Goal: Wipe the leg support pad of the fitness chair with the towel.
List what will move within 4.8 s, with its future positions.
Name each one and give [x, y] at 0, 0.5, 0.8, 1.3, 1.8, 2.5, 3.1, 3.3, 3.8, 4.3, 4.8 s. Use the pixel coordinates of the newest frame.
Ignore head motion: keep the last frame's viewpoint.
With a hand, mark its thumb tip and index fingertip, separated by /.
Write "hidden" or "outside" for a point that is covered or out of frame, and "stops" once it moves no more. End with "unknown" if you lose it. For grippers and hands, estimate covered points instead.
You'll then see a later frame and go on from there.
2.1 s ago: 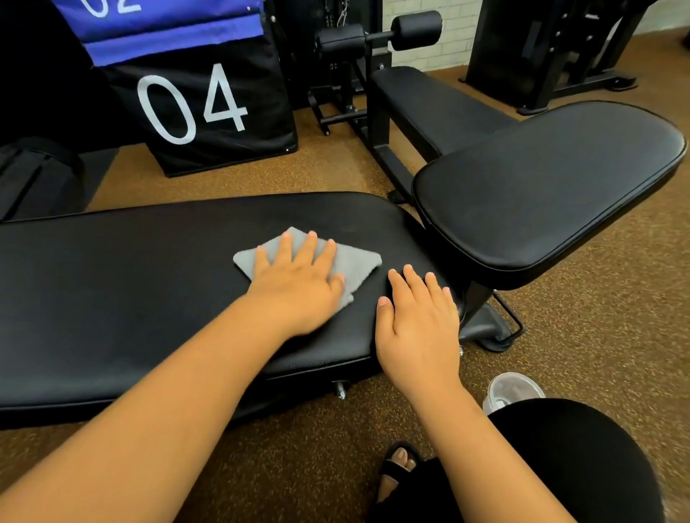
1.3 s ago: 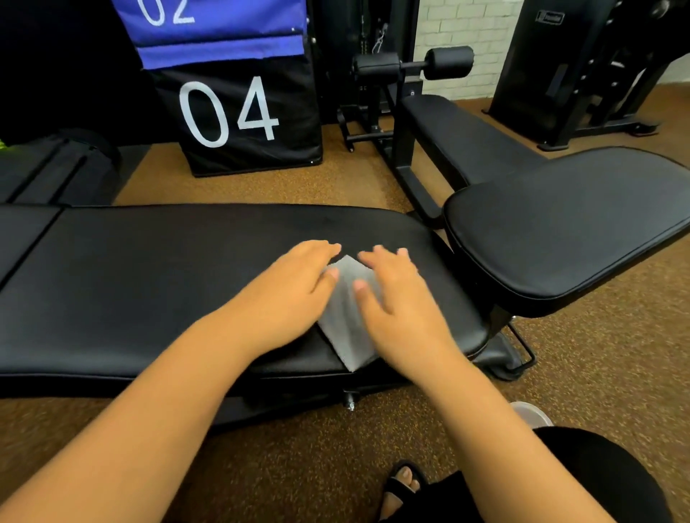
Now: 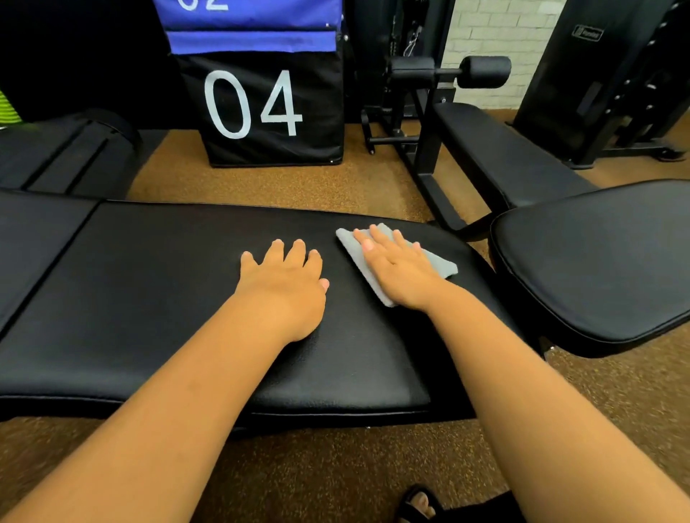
small gray towel: [394, 262] [391, 237] [428, 241] [396, 248] [384, 255] [402, 244] [394, 253] [317, 265] [305, 270] [384, 279] [413, 322]
left hand: [322, 275]/[313, 243] [321, 275]/[314, 243] [320, 275]/[312, 243] [321, 274]/[313, 244] [320, 274]/[311, 243] [218, 282]/[209, 272] [207, 291]/[206, 299] [203, 290]/[205, 297] [199, 290]/[192, 271] [195, 286]/[189, 270] [198, 276]/[190, 264]
right hand: [366, 245]/[357, 229] [363, 228]/[362, 209] [405, 229]/[401, 212] [371, 238]/[364, 219] [358, 249]/[351, 227] [371, 233]/[375, 216] [366, 243]/[367, 223] [281, 260]/[280, 229] [263, 265]/[266, 235] [349, 271]/[355, 244] [376, 310]/[371, 277]

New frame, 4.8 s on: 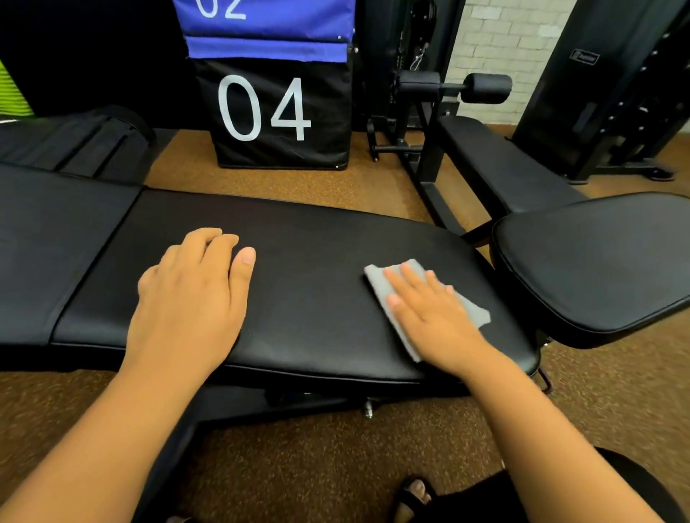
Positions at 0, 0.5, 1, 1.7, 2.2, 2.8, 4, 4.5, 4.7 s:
small gray towel: [423, 306] [365, 338] [347, 346] [487, 368] [501, 363] [519, 351] [468, 303] [450, 281] [463, 263]
left hand: [244, 251]/[232, 243] [249, 264]/[236, 265] [286, 283]/[289, 274] [434, 330]/[421, 325] [438, 325]/[426, 321] [441, 324]/[428, 322] [438, 326]/[429, 326] stops
right hand: [390, 294]/[385, 266] [332, 345]/[323, 302] [292, 370]/[292, 321] [467, 351]/[457, 320] [493, 353]/[487, 322] [515, 333]/[519, 314] [442, 294]/[436, 265] [427, 274]/[420, 251] [445, 252]/[444, 236]

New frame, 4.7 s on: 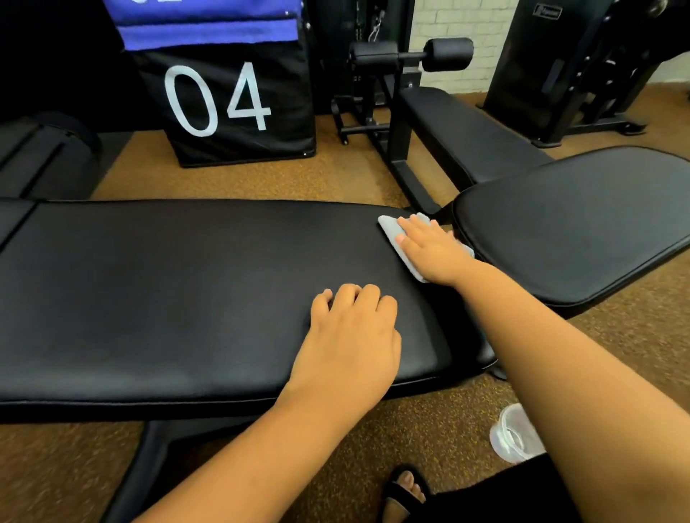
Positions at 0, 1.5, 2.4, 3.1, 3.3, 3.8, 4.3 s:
small gray towel: [424, 246] [270, 296] [247, 290] [218, 321] [237, 312] [204, 359] [208, 348]
left hand: [386, 321]/[381, 325] [278, 289]/[273, 274] [240, 281]/[204, 276] [209, 287]/[176, 270] [216, 290]/[209, 253] [126, 343]/[187, 340] [12, 337]/[46, 307]
right hand: [403, 236]/[402, 219] [309, 261]/[317, 222] [283, 259]/[306, 246] [273, 273]/[293, 252] [292, 285]/[297, 273] [192, 321]/[172, 302] [155, 348]/[170, 294]

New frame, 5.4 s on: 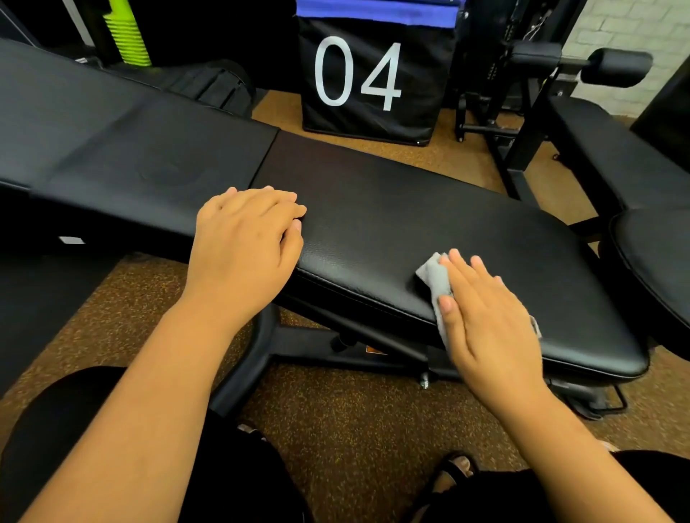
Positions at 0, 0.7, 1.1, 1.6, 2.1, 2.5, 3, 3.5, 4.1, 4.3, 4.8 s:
small gray towel: [469, 310] [428, 306] [436, 307] [363, 283] [397, 277] [370, 256] [373, 221] [355, 194] [304, 208] [332, 195] [327, 178]
left hand: [289, 219]/[296, 211] [290, 218]/[297, 210] [289, 218]/[296, 210] [287, 221]/[296, 212] [292, 222]/[302, 213] [237, 172]/[248, 169] [232, 176]/[241, 181] stops
right hand: [446, 294]/[443, 257] [398, 310]/[400, 263] [412, 325]/[404, 279] [341, 279]/[333, 237] [379, 252]/[362, 219] [347, 241]/[332, 202] [354, 205]/[346, 173] [335, 178]/[327, 151] [282, 191]/[269, 156] [312, 180]/[301, 148] [308, 158]/[306, 135]

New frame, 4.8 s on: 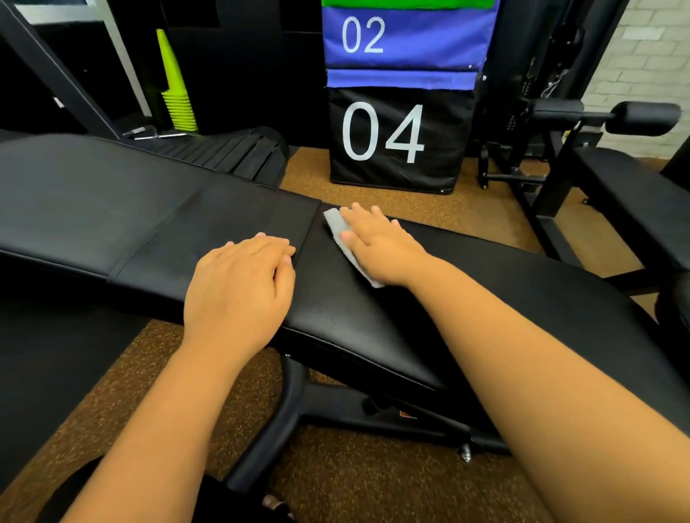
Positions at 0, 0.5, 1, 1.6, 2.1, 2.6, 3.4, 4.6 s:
small gray towel: [364, 247] [444, 272] [479, 300] [555, 355] [647, 390] [683, 396] [583, 372] [600, 367]
left hand: [280, 255]/[289, 256] [285, 256]/[289, 254] [327, 274]/[331, 264] [438, 301]/[440, 290] [468, 316]/[462, 311] [472, 317]/[462, 322] [471, 314]/[464, 318] [466, 313]/[456, 321]
right hand: [347, 230]/[344, 208] [429, 257]/[428, 243] [464, 282]/[461, 268] [536, 335]/[532, 303] [626, 364]/[623, 338] [660, 369]/[657, 343] [560, 346]/[557, 335] [574, 341]/[572, 323]

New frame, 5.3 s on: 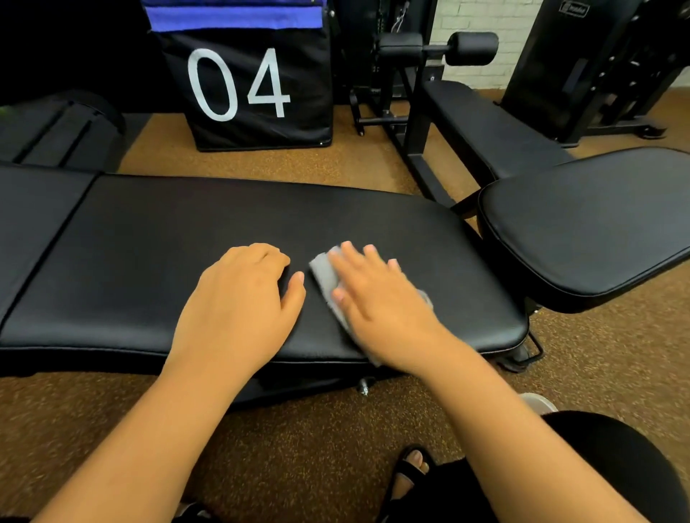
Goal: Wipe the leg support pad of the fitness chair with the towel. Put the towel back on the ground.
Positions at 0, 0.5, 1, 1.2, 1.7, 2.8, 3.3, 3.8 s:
small gray towel: [364, 302] [439, 231] [385, 307] [438, 293] [452, 296] outside [584, 419] [544, 421]
left hand: [295, 274]/[280, 279] [296, 267]/[284, 268] [284, 269]/[280, 268] [293, 269]/[287, 260] [427, 256]/[425, 251] [689, 383]/outside [565, 397]/[568, 389] [522, 393]/[521, 397]
right hand: [339, 285]/[333, 251] [427, 220]/[430, 207] [367, 291]/[358, 251] [426, 272]/[420, 246] [471, 301]/[485, 300] outside [614, 436]/[617, 423] [568, 433]/[580, 429]

